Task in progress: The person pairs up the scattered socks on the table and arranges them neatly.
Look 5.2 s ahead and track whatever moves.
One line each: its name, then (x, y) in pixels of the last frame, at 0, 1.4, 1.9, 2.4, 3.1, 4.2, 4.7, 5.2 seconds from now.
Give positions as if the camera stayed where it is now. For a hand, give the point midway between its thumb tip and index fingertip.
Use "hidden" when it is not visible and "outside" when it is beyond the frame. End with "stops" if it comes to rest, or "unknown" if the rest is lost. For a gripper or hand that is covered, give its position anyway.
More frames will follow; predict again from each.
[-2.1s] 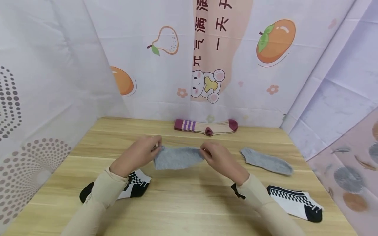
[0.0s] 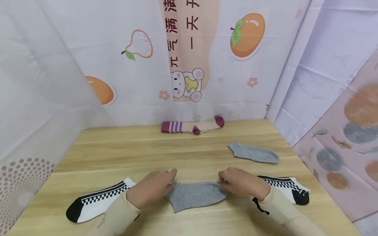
left hand: (171, 184) (207, 155) (218, 149) (226, 145) (233, 142) (233, 145) (230, 147) (226, 144)
right hand: (220, 188) (242, 159) (252, 154) (258, 152) (267, 150) (274, 158) (276, 158) (271, 156)

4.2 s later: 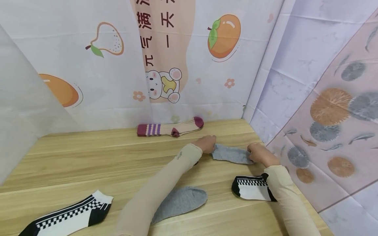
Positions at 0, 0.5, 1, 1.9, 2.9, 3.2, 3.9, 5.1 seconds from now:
grey ankle sock: (232, 155) (232, 154) (227, 152) (216, 151) (202, 163) (197, 166) (180, 182) (171, 203)
left hand: (212, 146) (210, 148) (206, 146) (192, 146) (177, 161) (171, 166) (152, 182) (143, 204)
right hand: (252, 158) (253, 157) (249, 156) (239, 156) (227, 161) (223, 164) (207, 178) (197, 197)

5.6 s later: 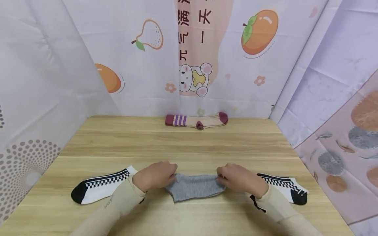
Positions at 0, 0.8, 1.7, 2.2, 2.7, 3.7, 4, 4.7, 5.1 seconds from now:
grey ankle sock: (196, 186) (196, 185) (196, 178) (197, 169) (197, 158) (198, 136) stops
left hand: (171, 179) (185, 200) (185, 193) (186, 181) (187, 168) (191, 142) (192, 140) (186, 149) (162, 161)
right hand: (219, 182) (205, 197) (205, 188) (205, 177) (204, 166) (204, 142) (203, 140) (196, 150) (179, 157)

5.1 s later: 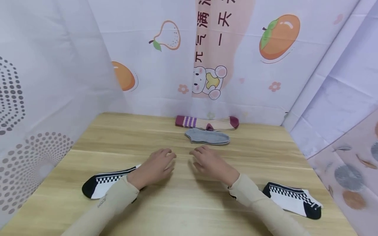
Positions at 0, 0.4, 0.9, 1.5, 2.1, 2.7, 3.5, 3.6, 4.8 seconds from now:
black and white checkered sock: (111, 181) (111, 181) (111, 181) (113, 182) (124, 182) (130, 185) (159, 182) (163, 182) (209, 170)
left hand: (173, 162) (146, 161) (112, 166) (89, 183) (100, 183) (107, 183) (126, 182) (129, 180) (174, 168)
right hand: (190, 159) (172, 165) (159, 165) (142, 173) (148, 176) (154, 175) (174, 174) (178, 173) (215, 162)

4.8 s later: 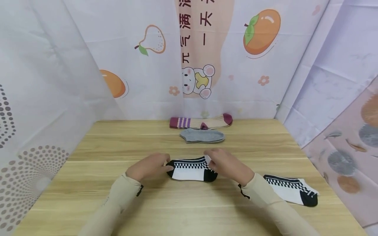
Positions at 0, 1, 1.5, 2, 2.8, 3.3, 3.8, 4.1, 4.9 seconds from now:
black and white checkered sock: (191, 169) (206, 183) (206, 185) (210, 178) stops
black and white checkered sock: (288, 189) (288, 189) (288, 189) (288, 189) (288, 189) (287, 189) (287, 191) (286, 189) (269, 174)
left hand: (167, 168) (176, 178) (181, 175) (204, 173) (246, 180) (264, 185) (260, 185) (259, 185) (247, 170)
right hand: (207, 160) (224, 174) (224, 172) (238, 174) (273, 166) (300, 175) (304, 184) (301, 180) (285, 166)

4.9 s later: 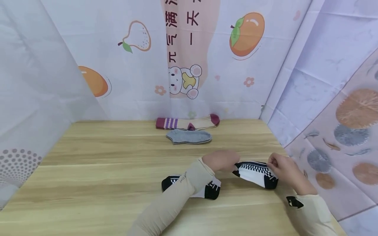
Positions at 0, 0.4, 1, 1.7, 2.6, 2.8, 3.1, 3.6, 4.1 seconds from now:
black and white checkered sock: (255, 174) (250, 172) (230, 175) (204, 176) (189, 185) (189, 185) (191, 184) (192, 180) (194, 166)
left hand: (233, 170) (228, 174) (209, 175) (180, 177) (168, 188) (168, 185) (183, 187) (189, 198) (190, 182)
right hand: (269, 166) (264, 162) (249, 163) (228, 162) (210, 172) (208, 170) (198, 184) (201, 194) (200, 178)

